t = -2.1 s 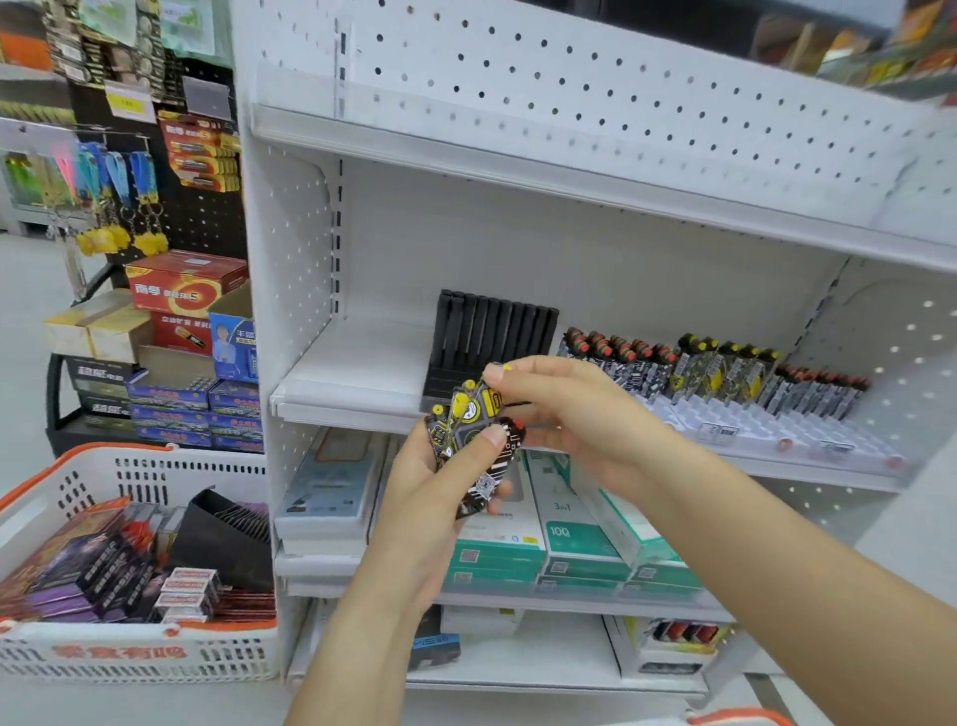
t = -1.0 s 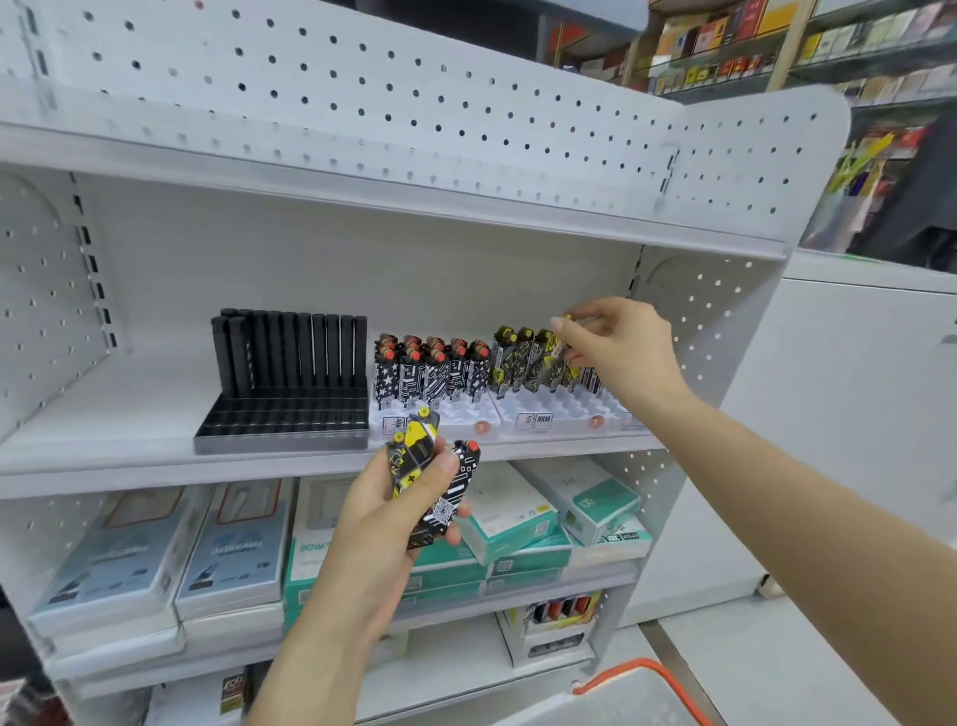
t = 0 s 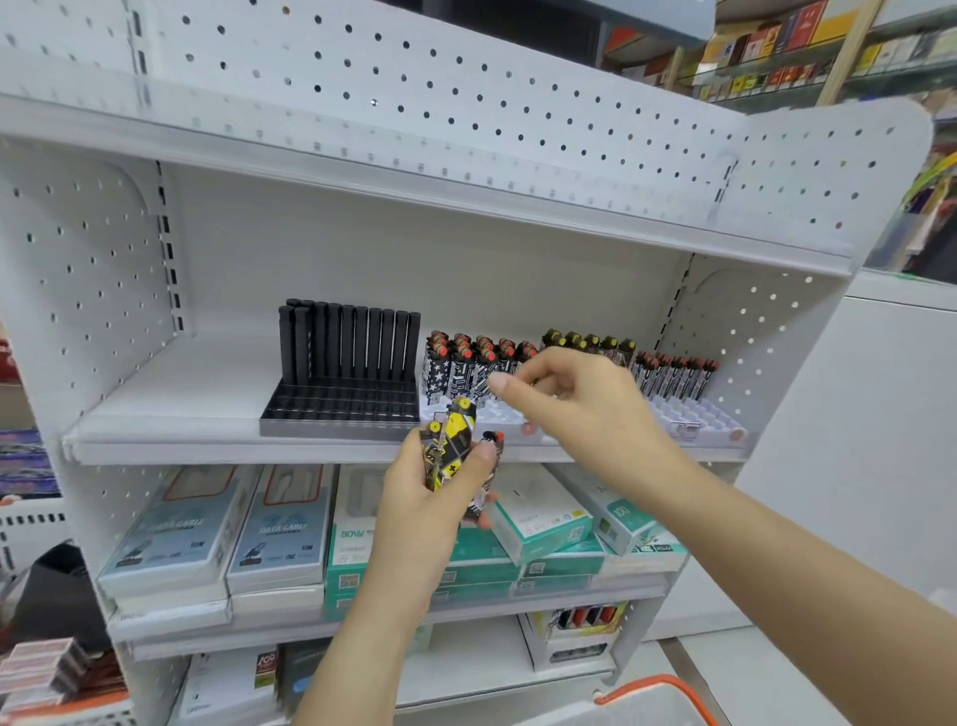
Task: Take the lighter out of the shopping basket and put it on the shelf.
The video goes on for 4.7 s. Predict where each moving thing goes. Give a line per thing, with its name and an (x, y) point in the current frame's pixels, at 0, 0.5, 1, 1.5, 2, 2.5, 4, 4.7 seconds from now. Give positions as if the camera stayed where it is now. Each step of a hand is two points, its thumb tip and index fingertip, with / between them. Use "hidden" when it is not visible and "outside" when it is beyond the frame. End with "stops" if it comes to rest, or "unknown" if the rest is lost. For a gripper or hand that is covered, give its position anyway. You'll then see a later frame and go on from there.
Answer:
yellow and black patterned lighter: (455, 439) (548, 368) (588, 371) (575, 369) (592, 368) stops
yellow and grey patterned lighter: (434, 452) (449, 467) (443, 460) (431, 457) (449, 467) (453, 466) (473, 435) (625, 366)
black and white striped lighter: (484, 476) (493, 481) (485, 471) (477, 467) (504, 455) (526, 425) hidden hidden
left hand: (490, 445)/(481, 435) (497, 462)/(483, 463) (485, 448)/(478, 455) (484, 448)/(471, 449) (522, 456)/(490, 459) (499, 443)/(492, 458) (475, 453)/(462, 450) (472, 478)/(467, 427)
right hand: (487, 373)/(507, 393) (569, 321)/(577, 325) (594, 336)/(612, 338) (574, 348)/(583, 350) (508, 441)/(496, 424) (532, 391)/(536, 377) (468, 425)/(465, 409) (630, 337)/(644, 333)

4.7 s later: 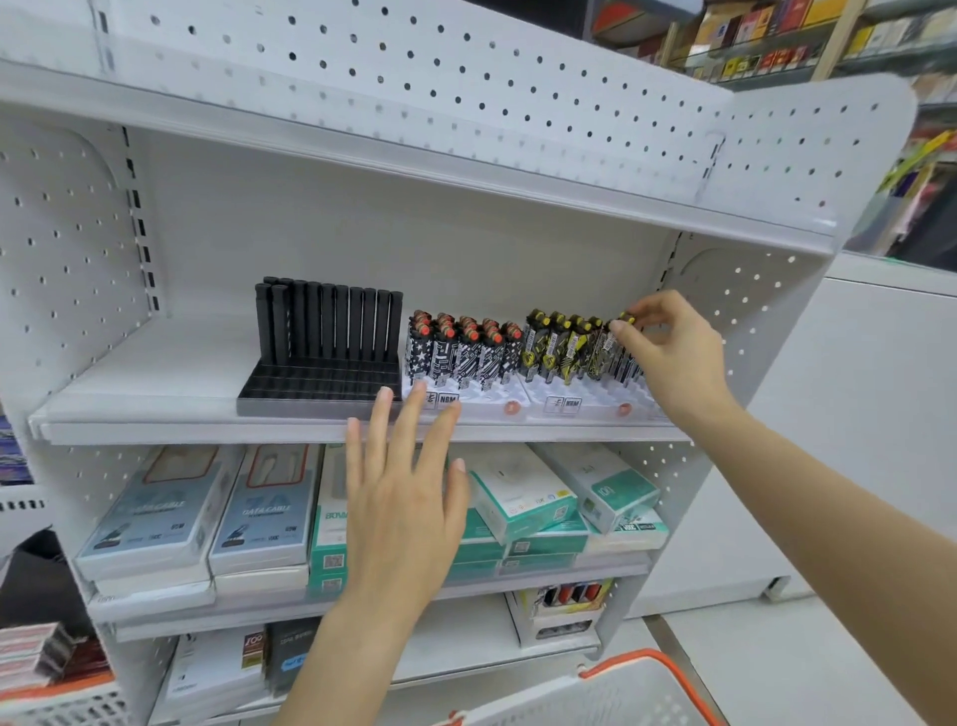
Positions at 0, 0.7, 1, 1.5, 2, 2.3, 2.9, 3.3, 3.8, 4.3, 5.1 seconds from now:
left hand: (455, 458)/(451, 407) (448, 462)/(446, 410) (550, 625)/(569, 592) outside outside outside outside outside outside outside outside
right hand: (616, 317)/(629, 313) (626, 335)/(645, 320) (629, 514)/(629, 508) outside outside outside outside outside outside outside outside

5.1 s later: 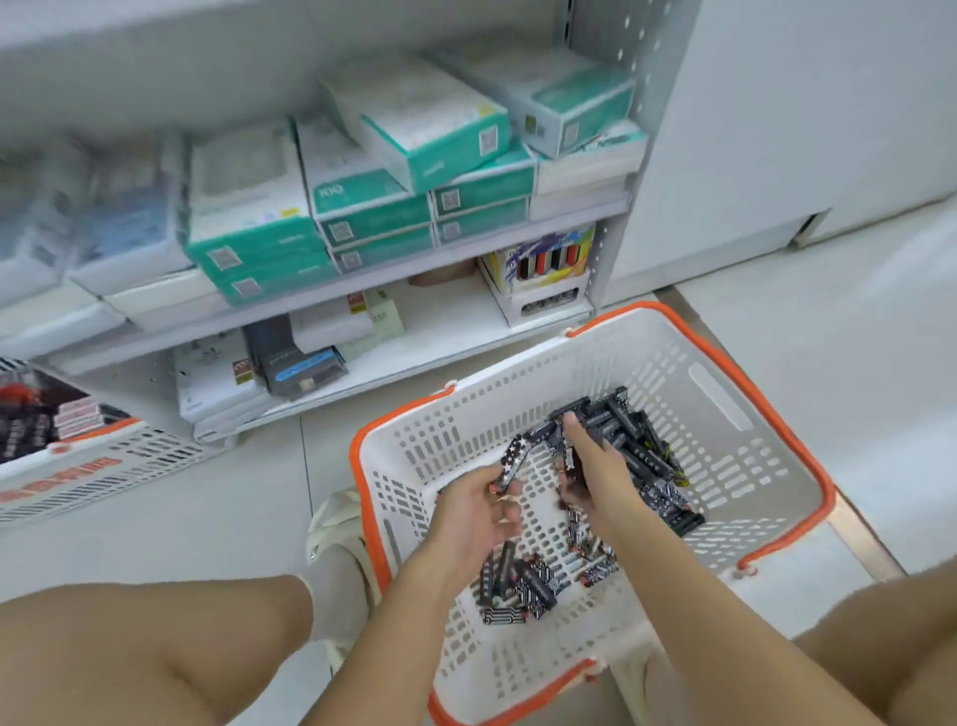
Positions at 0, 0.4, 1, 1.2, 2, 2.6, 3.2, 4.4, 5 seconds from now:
black lighter with white dots: (513, 460) (524, 305) (402, 80) (341, 39) outside outside stops
black and white patterned lighter: hidden hidden hidden hidden (530, 51) (524, 49) (533, 45) outside outside
black and white patterned lighter: hidden hidden hidden hidden hidden hidden hidden (516, 59) (457, 147)
black lighter with white text: (576, 457) (597, 312) (520, 71) (470, 51) (560, 76) (546, 86) (557, 106) (549, 122) (494, 162)
left hand: (508, 468)/(520, 468) (491, 313)/(518, 296) (345, 3)/(357, 18) outside outside outside (557, 67)/outside outside outside
right hand: (562, 415)/(560, 437) (522, 309)/(532, 313) (409, 127)/(455, 95) (357, 98)/(410, 60) (470, 38)/(487, 37) outside outside/(489, 2) outside/(430, 35) (422, 141)/(404, 128)

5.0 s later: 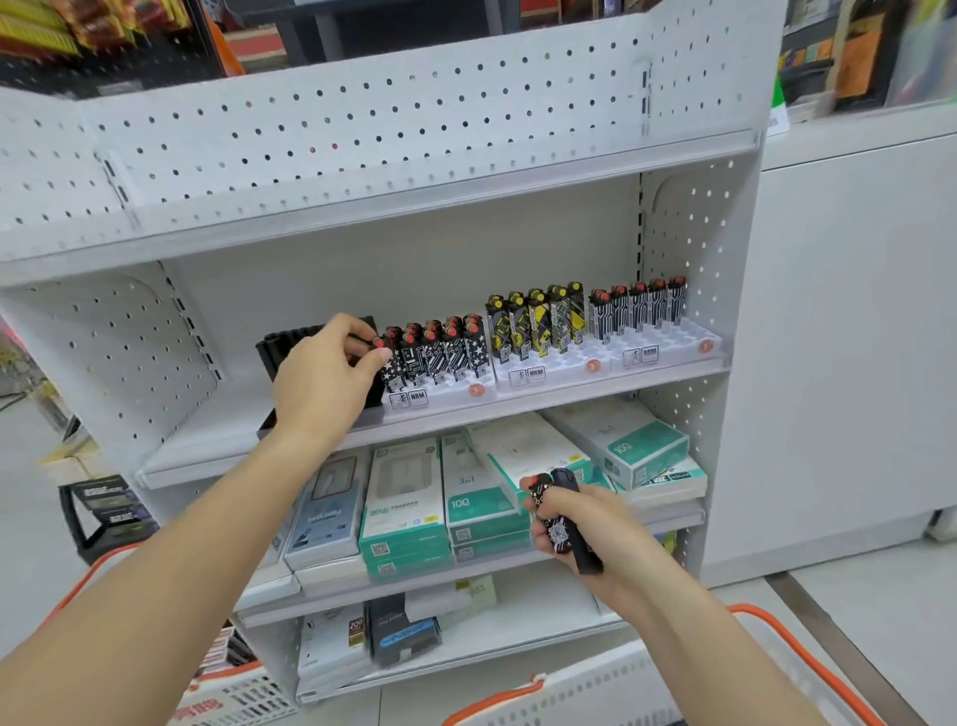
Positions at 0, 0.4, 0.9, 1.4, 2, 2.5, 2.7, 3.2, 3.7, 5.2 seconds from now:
black and white patterned lighter: (552, 516) (538, 509) (550, 480) (528, 451) (408, 362) (412, 359) (412, 360) (414, 361) (409, 364) hidden
black lighter with white text: (577, 524) (569, 523) (587, 521) (590, 521) (580, 526) (557, 492) (556, 485) (549, 484) (491, 466) hidden
left hand: (388, 343)/(376, 336) (389, 361)/(385, 349) (529, 468)/(546, 449) (511, 430)/(512, 419) (405, 337)/(400, 332) (409, 333)/(401, 333) (409, 329)/(404, 331) (406, 348)/(396, 348) (477, 458)/(476, 429) (304, 399)/(310, 331)
right hand: (529, 508)/(518, 495) (516, 484)/(507, 477) (549, 492)/(530, 475) (551, 474)/(530, 455) (541, 489)/(535, 493) (543, 466)/(532, 463) (543, 461)/(534, 463) (534, 463)/(527, 463) (497, 464)/(484, 449) (541, 495)/(533, 435)

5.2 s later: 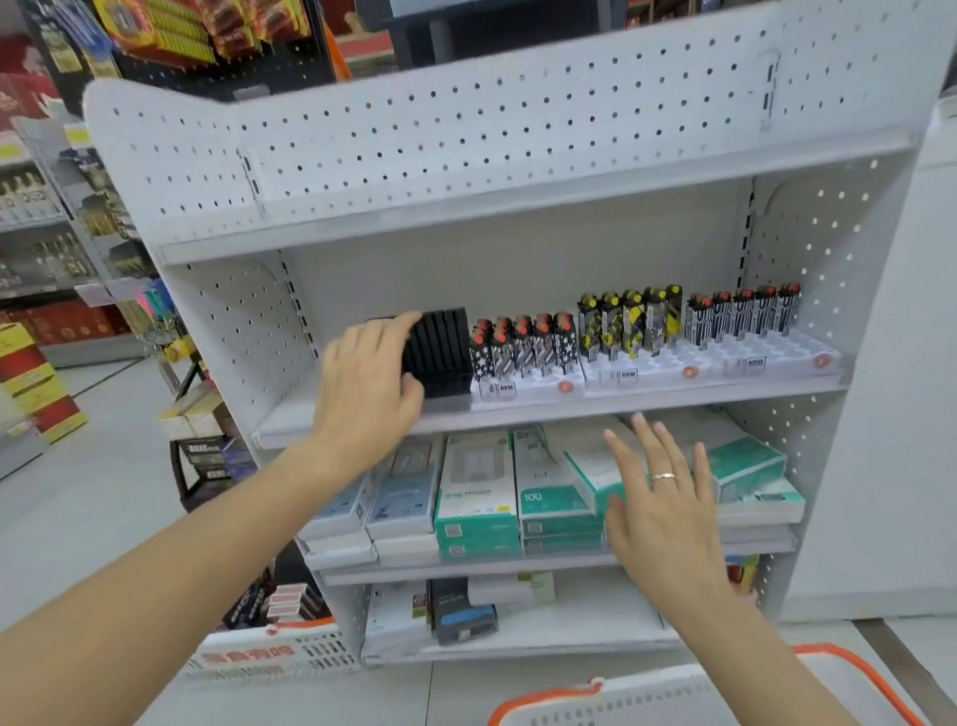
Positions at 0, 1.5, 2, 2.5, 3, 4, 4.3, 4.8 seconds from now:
black lighter with white text: hidden hidden hidden hidden outside (561, 548) (505, 440) (388, 336)
black lighter: hidden hidden hidden hidden hidden (641, 527) (622, 515) (609, 517)
black and white striped lighter: hidden hidden hidden hidden hidden (683, 594) (645, 576) (632, 576)
black lighter and striped lighter pair: hidden hidden hidden hidden hidden (676, 529) (655, 518) (640, 525)
left hand: (402, 377)/(411, 314) outside outside outside outside (566, 565)/(588, 494) (523, 457)/(533, 399) (386, 307)/(386, 292)
right hand: (622, 494)/(619, 433) outside outside outside outside (602, 523)/(605, 524) (581, 502)/(589, 506) (569, 508)/(570, 509)

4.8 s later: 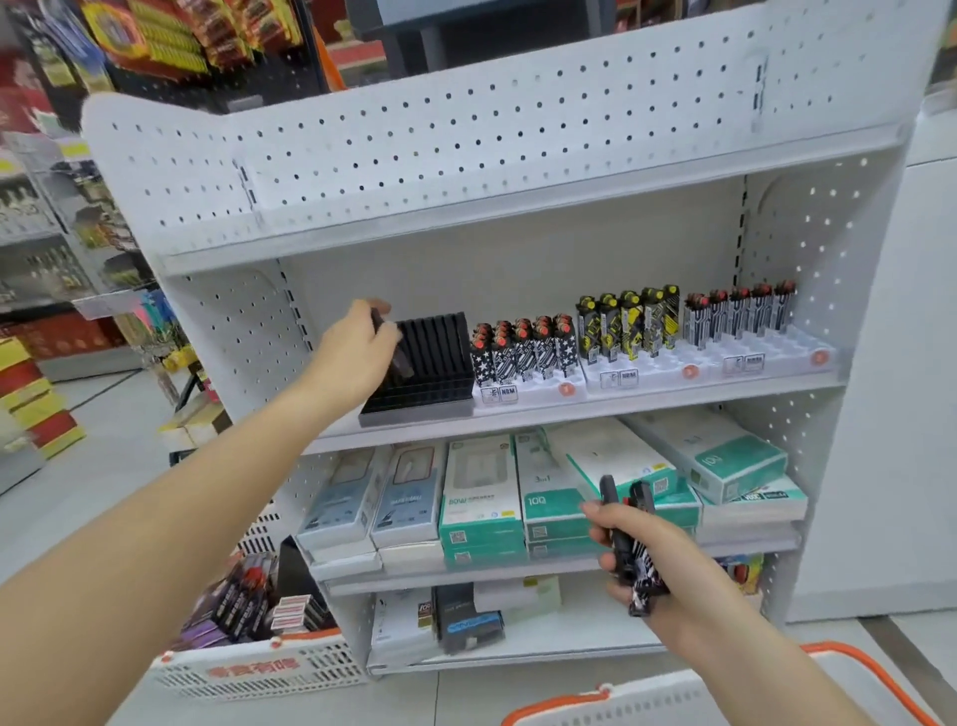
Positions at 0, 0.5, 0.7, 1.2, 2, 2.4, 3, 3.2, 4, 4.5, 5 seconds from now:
black lighter: (616, 524) (613, 537) (609, 535) (591, 543) (598, 529) (480, 400) (412, 338) (417, 348) hidden hidden hidden
black and white striped lighter: (641, 584) (639, 596) (635, 593) (625, 596) (627, 588) (632, 590) (639, 575) (633, 561) (622, 533) (611, 489) (616, 507)
black lighter and striped lighter pair: (648, 531) (641, 542) (639, 540) (624, 543) (642, 545) (650, 557) (657, 545) (663, 546) (662, 534) (684, 526) (686, 522)
left hand: (390, 318)/(388, 303) (403, 329)/(406, 304) (407, 335)/(404, 312) (398, 331)/(397, 314) (569, 503)/(596, 483) (482, 411)/(486, 389) (423, 328)/(398, 299) (421, 343)/(401, 321) (636, 591)/(620, 525) (599, 521)/(592, 509) (603, 530)/(642, 457)
right hand: (576, 516)/(577, 517) (570, 528)/(575, 534) (567, 527)/(569, 532) (562, 534)/(560, 537) (588, 505)/(573, 514) (590, 524)/(563, 528) (599, 522)/(583, 520) (613, 557)/(578, 508) (610, 495)/(594, 465) (631, 496)/(612, 455) (621, 494)/(609, 466)

